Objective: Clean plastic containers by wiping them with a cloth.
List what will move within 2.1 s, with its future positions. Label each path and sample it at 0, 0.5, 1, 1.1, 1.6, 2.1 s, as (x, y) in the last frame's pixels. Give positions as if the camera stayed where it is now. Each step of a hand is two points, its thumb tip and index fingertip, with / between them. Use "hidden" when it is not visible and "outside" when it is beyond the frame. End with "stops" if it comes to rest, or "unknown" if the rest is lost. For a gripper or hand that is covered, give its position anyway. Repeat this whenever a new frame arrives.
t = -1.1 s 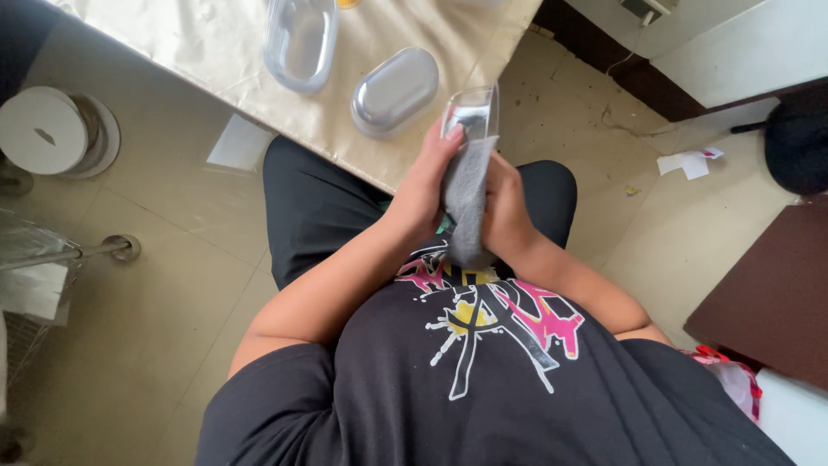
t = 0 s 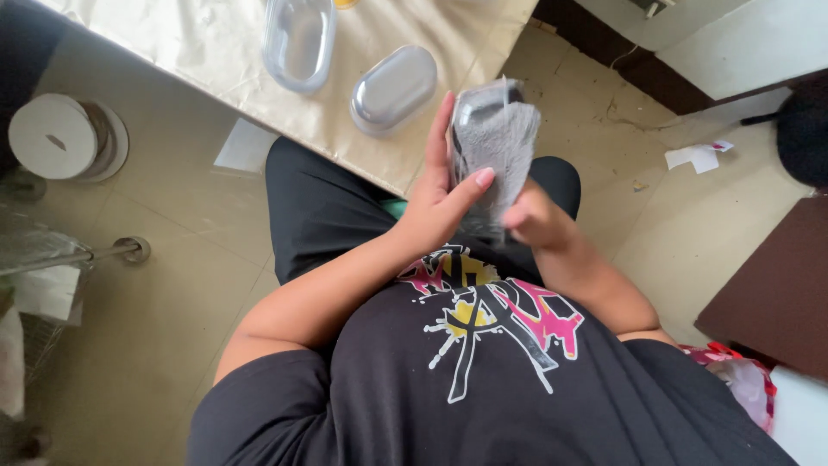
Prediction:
clear plastic container: (484, 142) (474, 145) (456, 157) (481, 180) (522, 141) (505, 118)
grey cloth: (497, 162) (460, 184) (506, 187) (543, 171) (557, 110) (549, 156)
left hand: (484, 173)/(447, 97) (469, 177)/(435, 95) (432, 144)/(413, 94) (433, 152)/(424, 121) (489, 172)/(503, 125) (522, 186)/(522, 118)
right hand: (497, 232)/(452, 176) (436, 266)/(426, 207) (505, 201)/(500, 190) (544, 175)/(535, 177) (562, 195)/(539, 131) (514, 230)/(508, 196)

